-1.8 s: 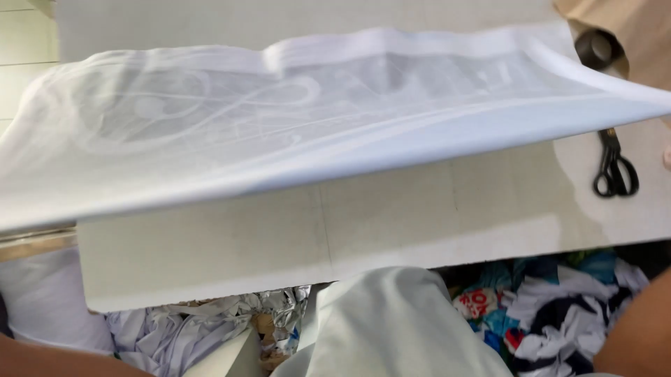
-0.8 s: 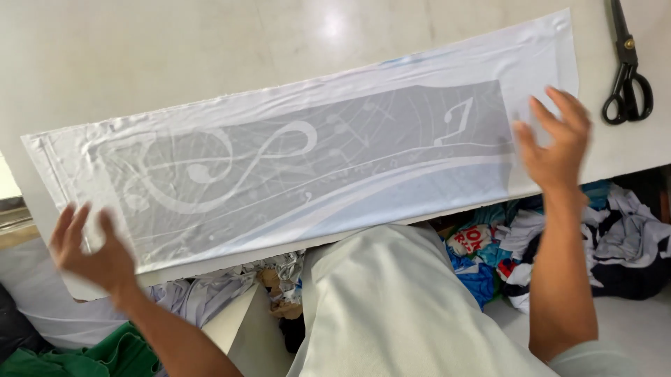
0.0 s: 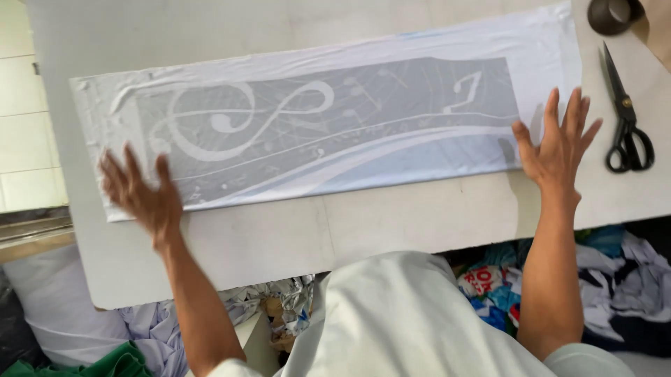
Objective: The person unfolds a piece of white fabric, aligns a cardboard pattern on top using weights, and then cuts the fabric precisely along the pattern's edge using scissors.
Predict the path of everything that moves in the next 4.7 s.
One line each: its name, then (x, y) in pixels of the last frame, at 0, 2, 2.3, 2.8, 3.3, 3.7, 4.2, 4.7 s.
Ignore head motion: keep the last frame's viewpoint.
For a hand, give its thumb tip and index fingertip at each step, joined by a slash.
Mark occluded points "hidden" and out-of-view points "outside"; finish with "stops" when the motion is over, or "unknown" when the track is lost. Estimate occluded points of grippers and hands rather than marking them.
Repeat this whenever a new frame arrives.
large brown paper pattern marked XSM: hidden outside outside (495, 196) (541, 195) (536, 177) (382, 120) (372, 135)
left hand: (159, 155)/(125, 144) (388, 153)/(395, 145) (530, 99)/(595, 115) (367, 191)/(439, 185) (464, 189)/(454, 172) (417, 159)/(417, 168) (288, 120)/(285, 140) (287, 126)/(284, 135)
right hand: (514, 124)/(552, 87) outside outside outside outside outside (532, 90)/(544, 98) (511, 106)/(515, 111)

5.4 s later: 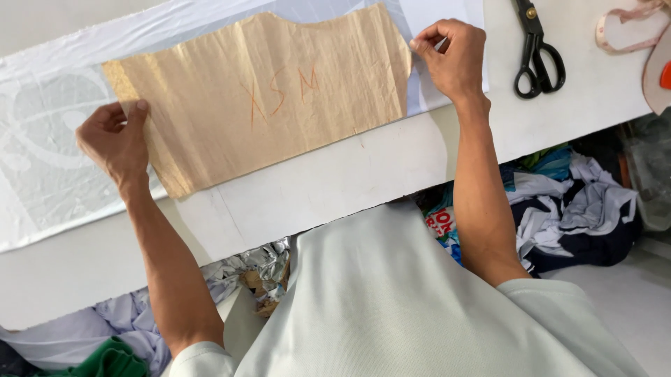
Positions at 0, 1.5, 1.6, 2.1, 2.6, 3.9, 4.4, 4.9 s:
left hand: (144, 100)/(137, 108) (154, 109)/(140, 107) (153, 111)/(139, 107) (144, 121)/(133, 114) stops
right hand: (412, 41)/(415, 46) (405, 95)/(407, 81) (401, 96)/(407, 78) (397, 98)/(405, 79) (394, 99)/(403, 81) (395, 99)/(399, 87) (394, 100)/(400, 86) (398, 104)/(392, 83)

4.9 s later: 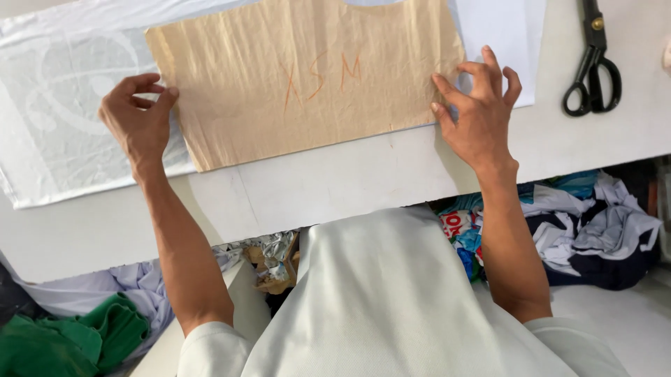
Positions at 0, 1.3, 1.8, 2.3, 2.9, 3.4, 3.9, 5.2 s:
black ring weight: hidden hidden outside (325, 85) (317, 90) stops
orange tailor's chalk: hidden outside outside outside outside hidden hidden (464, 85)

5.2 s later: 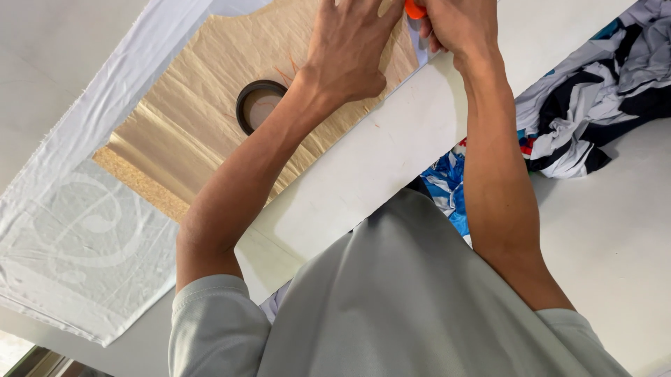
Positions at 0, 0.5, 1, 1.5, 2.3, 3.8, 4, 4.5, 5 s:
orange tailor's chalk: (415, 8) (420, 50) (425, 90) (385, 112) (439, 153) outside outside hidden hidden
small curved cardboard template: outside outside outside outside outside outside outside (551, 80) (499, 136)
right hand: outside/(423, 15) (494, 8)/(481, 24) (417, 94)/(421, 104) (382, 112)/(389, 119) (435, 157)/(447, 172) outside outside (521, 119)/(523, 124) (484, 150)/(478, 157)

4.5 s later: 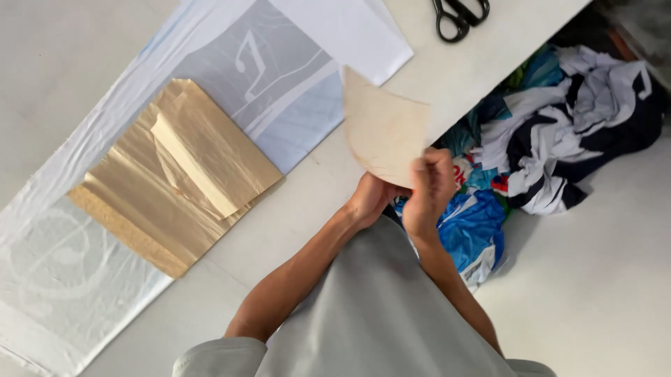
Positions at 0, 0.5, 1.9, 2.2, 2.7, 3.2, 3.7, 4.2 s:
small curved cardboard template: (385, 128) (375, 149) (338, 153) (349, 125) (329, 121) (327, 124) stops
left hand: (402, 161)/(419, 166) (364, 201)/(369, 199) (329, 214)/(332, 211) stops
right hand: (421, 160)/(424, 164) (397, 187)/(394, 194) (335, 158)/(362, 144) (345, 129)/(374, 115) (311, 162)/(351, 113) (313, 163)/(345, 118) (309, 155)/(330, 115) (311, 149)/(326, 112)

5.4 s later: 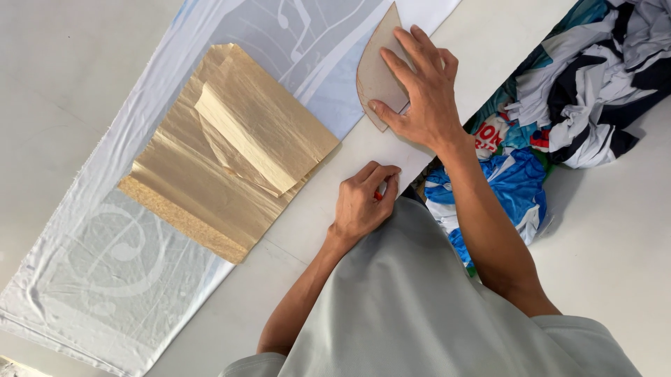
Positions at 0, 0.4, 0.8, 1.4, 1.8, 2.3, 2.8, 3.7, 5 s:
orange tailor's chalk: (379, 194) (380, 195) (380, 195) (380, 194) (380, 194) (369, 193) (373, 211) outside (364, 24)
left hand: (392, 174)/(399, 173) (393, 175)/(399, 173) (392, 176)/(398, 174) (393, 175)/(400, 174) (393, 174)/(400, 173) (386, 172)/(391, 169) (368, 208)/(380, 198) outside (355, 25)/(357, 31)

